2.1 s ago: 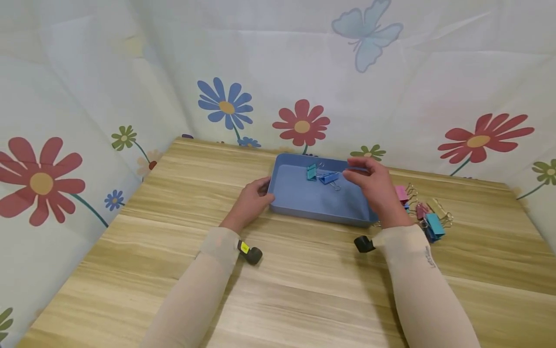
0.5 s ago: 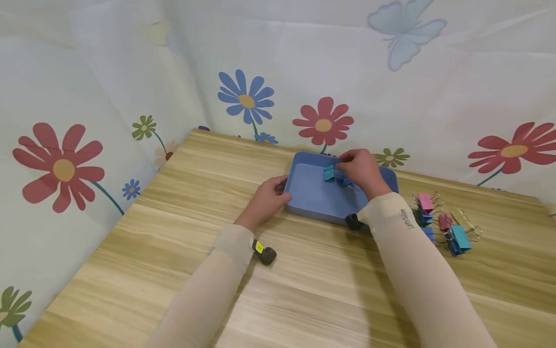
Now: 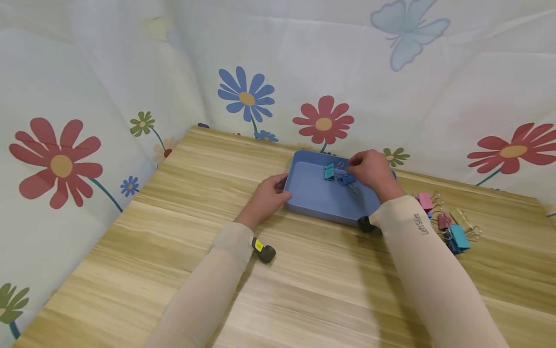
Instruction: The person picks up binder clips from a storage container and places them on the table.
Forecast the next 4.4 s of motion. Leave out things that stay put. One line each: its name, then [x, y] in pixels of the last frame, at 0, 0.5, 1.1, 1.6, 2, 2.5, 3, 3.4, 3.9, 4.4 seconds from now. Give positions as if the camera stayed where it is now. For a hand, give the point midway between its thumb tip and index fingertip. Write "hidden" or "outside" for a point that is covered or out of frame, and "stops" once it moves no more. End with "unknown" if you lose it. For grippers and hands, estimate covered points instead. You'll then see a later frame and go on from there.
blue binder clip: [345, 180] [344, 180] [343, 179] [351, 187] [362, 189] [381, 190] [406, 197] [425, 195] [455, 205] [466, 219]
right hand: [350, 167] [354, 178] [350, 180] [359, 180] [375, 180] [397, 182] [423, 187] [447, 188] [473, 195] [480, 206]

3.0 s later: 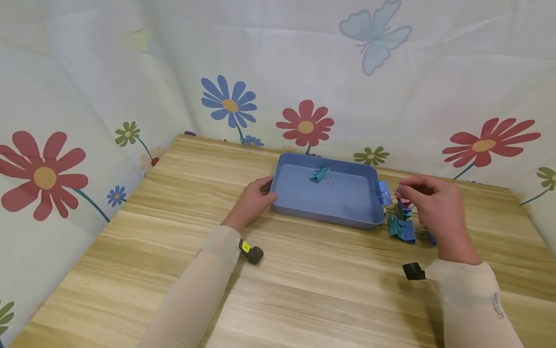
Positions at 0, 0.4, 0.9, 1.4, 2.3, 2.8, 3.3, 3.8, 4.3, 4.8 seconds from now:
blue binder clip: [384, 193] [401, 191] [428, 199] [440, 212] [440, 222] stops
right hand: [399, 183] [420, 183] [444, 188] [452, 199] [443, 209] [442, 211] [444, 208] [452, 199] [438, 191] [408, 176]

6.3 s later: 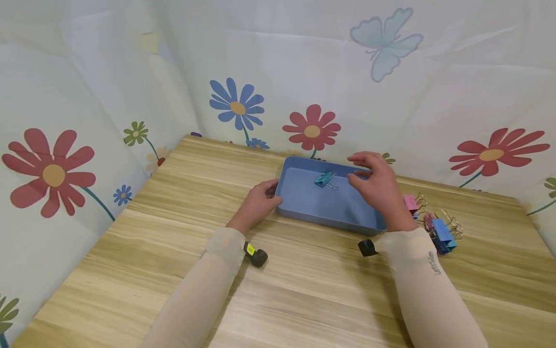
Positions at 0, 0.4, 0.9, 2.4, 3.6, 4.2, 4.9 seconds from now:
teal binder clip: [323, 179] [323, 179] [323, 179] [319, 183] [336, 194] [386, 186] [474, 202]
right hand: [351, 167] [344, 166] [338, 165] [328, 182] [344, 191] [401, 183] [491, 199]

